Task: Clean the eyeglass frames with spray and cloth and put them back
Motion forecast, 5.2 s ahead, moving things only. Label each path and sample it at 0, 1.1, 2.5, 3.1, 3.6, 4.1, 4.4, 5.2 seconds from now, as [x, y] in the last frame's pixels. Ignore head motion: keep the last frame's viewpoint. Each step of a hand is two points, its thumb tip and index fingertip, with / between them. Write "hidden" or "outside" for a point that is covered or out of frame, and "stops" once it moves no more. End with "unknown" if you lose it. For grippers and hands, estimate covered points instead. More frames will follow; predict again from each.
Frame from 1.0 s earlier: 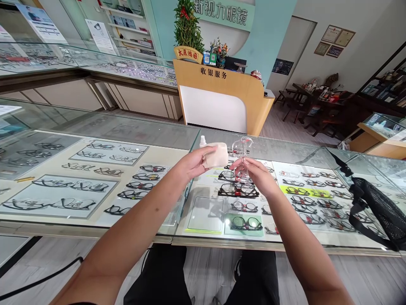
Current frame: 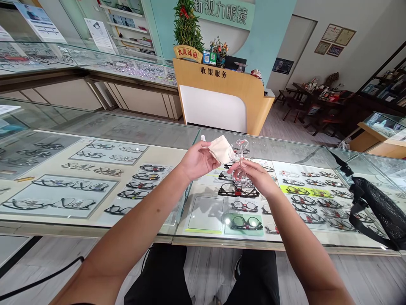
cream cleaning cloth: [221, 150] [230, 152] [240, 98] [230, 91] [236, 92] [241, 90] stops
clear eyeglasses with red tag: [240, 159] [238, 167] [257, 130] [248, 126] [251, 122] stops
left hand: [215, 147]/[220, 145] [237, 159]/[229, 164] [251, 82]/[246, 105] [247, 90]/[241, 108] [252, 100]/[238, 101] [253, 91]/[241, 76] [249, 93]/[223, 83] [251, 96]/[239, 70]
right hand: [239, 163]/[230, 172] [235, 167]/[226, 179] [252, 111]/[236, 133] [244, 113]/[231, 134] [251, 105]/[237, 125] [253, 103]/[238, 124] [254, 101]/[237, 124] [252, 104]/[236, 128]

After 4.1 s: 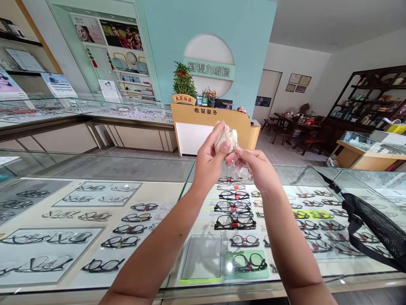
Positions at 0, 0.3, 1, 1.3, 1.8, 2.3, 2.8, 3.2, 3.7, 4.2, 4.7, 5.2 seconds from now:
cream cleaning cloth: [226, 138] [224, 137] [226, 139] [225, 136] [220, 138] [222, 143] [222, 144] [221, 143] [227, 149] [238, 157] [241, 156] [231, 154]
clear eyeglasses with red tag: [237, 158] [237, 159] [236, 158] [236, 157] [233, 159] [235, 160] [237, 160] [234, 161] [246, 143] [247, 142] [248, 139] [242, 138]
left hand: [233, 140]/[225, 127] [231, 140]/[213, 131] [233, 142]/[224, 122] [233, 143]/[221, 129] [232, 140]/[229, 148] [233, 152]/[229, 148] [225, 139]/[226, 146] [228, 140]/[226, 149] [223, 137]/[229, 140] [240, 149]/[242, 150] [245, 149]/[247, 150] [238, 143]/[242, 150]
right hand: [235, 147]/[226, 162] [235, 146]/[225, 162] [234, 148]/[225, 165] [236, 146]/[225, 163] [229, 152]/[223, 172] [231, 151]/[226, 170] [233, 152]/[226, 168] [229, 156]/[225, 173] [252, 140]/[242, 152] [251, 138]/[240, 147] [252, 138]/[237, 147] [244, 140]/[226, 145]

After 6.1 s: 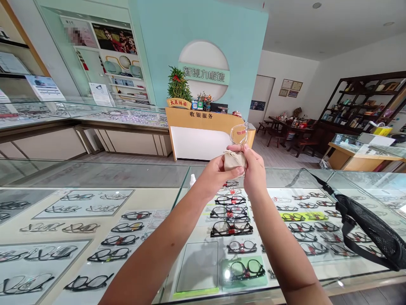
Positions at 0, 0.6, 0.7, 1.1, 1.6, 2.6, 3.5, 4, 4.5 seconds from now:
cream cleaning cloth: [234, 160] [225, 159] [225, 159] [231, 160] [223, 155] [228, 159] [226, 160] [224, 160] [196, 174]
clear eyeglasses with red tag: [240, 144] [237, 144] [237, 144] [240, 143] [235, 144] [241, 144] [239, 145] [237, 145] [247, 165]
left hand: [248, 172]/[242, 160] [234, 152]/[234, 159] [233, 151]/[233, 161] [241, 164]/[239, 161] [234, 151]/[233, 159] [241, 165]/[239, 159] [232, 150]/[235, 162] [230, 151]/[233, 161] [195, 162]/[197, 166]
right hand: [244, 144]/[230, 150] [238, 147]/[219, 150] [239, 146]/[221, 149] [244, 143]/[229, 145] [239, 146]/[220, 145] [243, 144]/[228, 141] [240, 146]/[222, 145] [237, 149]/[222, 145] [254, 163]/[235, 162]

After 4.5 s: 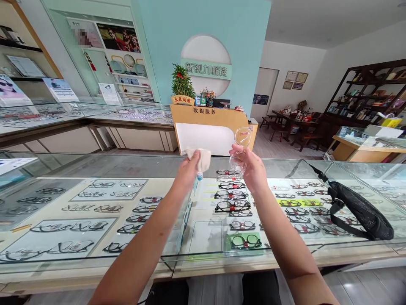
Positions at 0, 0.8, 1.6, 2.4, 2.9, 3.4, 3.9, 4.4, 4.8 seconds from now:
cream cleaning cloth: [200, 158] hidden [183, 173] stops
clear eyeglasses with red tag: [241, 149] [235, 169] [216, 184] [216, 175] [218, 175] [231, 162] [231, 163] [223, 168] [220, 172]
right hand: [245, 146]/[232, 147] [239, 167]/[232, 171] [221, 193]/[220, 201] [222, 179]/[224, 181] [224, 177]/[225, 180] [235, 165]/[236, 168] [235, 166]/[236, 169] [228, 170]/[229, 173] [224, 174]/[226, 177]

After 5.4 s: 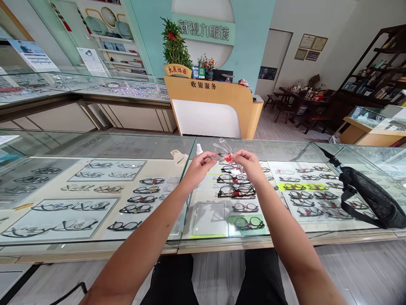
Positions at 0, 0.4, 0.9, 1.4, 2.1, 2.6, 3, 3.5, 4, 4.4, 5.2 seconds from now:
clear eyeglasses with red tag: [225, 154] [227, 161] [221, 146] [232, 82] [226, 90] [225, 92] [227, 90] [230, 89] [232, 90] [233, 91] [228, 91]
left hand: [217, 160]/[218, 157] [223, 170]/[219, 147] [214, 151]/[202, 133] [218, 99]/[192, 62] [219, 106]/[190, 71] [220, 106]/[190, 70] [217, 103]/[194, 74] [219, 104]/[199, 80] [221, 104]/[201, 86] [222, 105]/[202, 87] [220, 106]/[196, 74]
right hand: [230, 156]/[232, 160] [232, 162]/[233, 165] [246, 142]/[242, 140] [271, 96]/[274, 73] [243, 108]/[255, 87] [244, 109]/[253, 90] [247, 109]/[258, 87] [251, 106]/[263, 80] [255, 107]/[265, 81] [256, 108]/[266, 79] [246, 111]/[257, 88]

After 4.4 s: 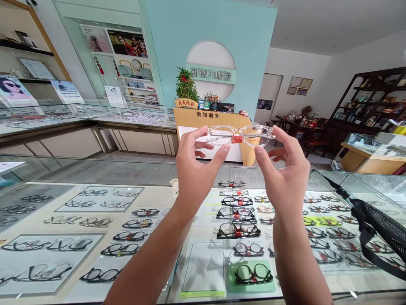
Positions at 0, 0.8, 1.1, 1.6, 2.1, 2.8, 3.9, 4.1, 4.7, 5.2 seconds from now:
clear eyeglasses with red tag: [238, 135] [233, 134] [233, 135] [234, 137] [234, 137] [236, 136] [234, 135] [235, 138] [245, 154] [241, 146]
left hand: [227, 146]/[209, 129] [226, 147]/[205, 122] [227, 148]/[205, 123] [227, 150]/[207, 124] [227, 150]/[207, 125] [225, 147]/[209, 127] [225, 145]/[208, 126] [231, 147]/[209, 126] [241, 165]/[226, 136] [246, 153]/[240, 158]
right hand: [259, 150]/[268, 126] [250, 151]/[259, 131] [249, 152]/[258, 132] [248, 151]/[256, 133] [248, 151]/[256, 134] [247, 150]/[268, 134] [255, 149]/[263, 132] [257, 147]/[262, 136] [246, 153]/[249, 157] [247, 150]/[246, 153]

